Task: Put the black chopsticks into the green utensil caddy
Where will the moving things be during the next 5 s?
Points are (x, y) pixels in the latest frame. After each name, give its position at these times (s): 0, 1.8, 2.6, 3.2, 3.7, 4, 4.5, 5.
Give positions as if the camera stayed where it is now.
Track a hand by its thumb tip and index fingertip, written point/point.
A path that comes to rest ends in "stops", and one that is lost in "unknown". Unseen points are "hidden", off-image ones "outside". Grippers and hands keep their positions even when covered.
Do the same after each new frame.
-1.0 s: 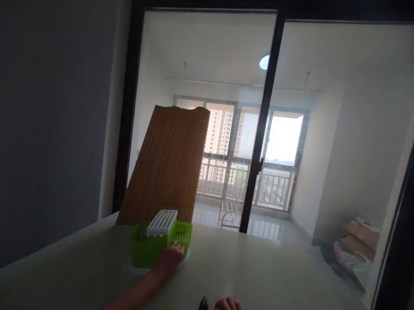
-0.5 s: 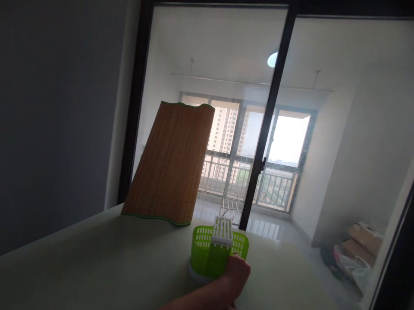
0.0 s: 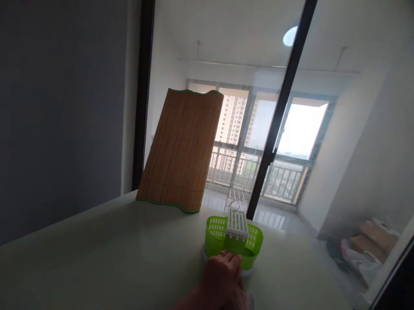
pair of black chopsticks: hidden hidden (186, 263) (180, 267) (184, 218) (217, 214) (224, 220) (221, 226)
right hand: (218, 276)/(216, 271) (214, 304)/(205, 297) (240, 272)/(240, 258) (242, 272)/(240, 264) (243, 270)/(243, 264) (243, 269)/(243, 264) (241, 272)/(239, 267) (225, 282)/(222, 279)

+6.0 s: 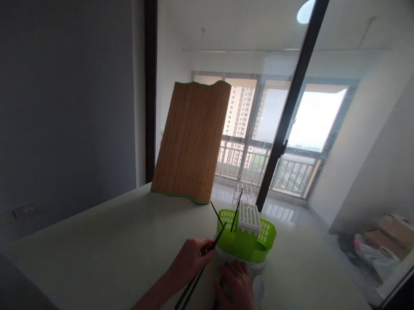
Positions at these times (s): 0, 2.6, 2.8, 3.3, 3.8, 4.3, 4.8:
pair of black chopsticks: (201, 270) (234, 212) stops
pair of black chopsticks: (219, 294) (219, 294) (219, 294) (219, 294) (178, 278) (215, 256) (219, 256)
left hand: (214, 252)/(217, 253) (237, 208)/(237, 207) (237, 208)/(236, 205) (219, 292)/(216, 281) (201, 266)/(205, 271) (217, 249)/(219, 250) (221, 258)/(224, 259)
right hand: (217, 281)/(218, 273) (224, 277)/(220, 278) (223, 277)/(220, 277) (235, 265)/(232, 263) (229, 271)/(225, 270) (216, 285)/(214, 266) (218, 280)/(217, 282)

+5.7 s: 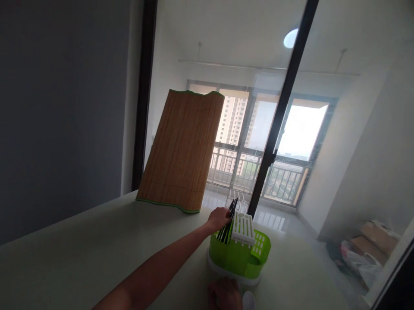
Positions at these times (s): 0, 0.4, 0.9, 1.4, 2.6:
white plastic spoon: (231, 308) (231, 308) outside (210, 292) (229, 228)
left hand: (230, 220)/(229, 220) (226, 224)/(226, 225) (221, 292)/(223, 286) (213, 259)/(210, 264) (227, 218)/(224, 220)
right hand: (215, 293)/(208, 291) (226, 278)/(223, 276) (235, 274)/(233, 272) (219, 285)/(218, 277) unknown

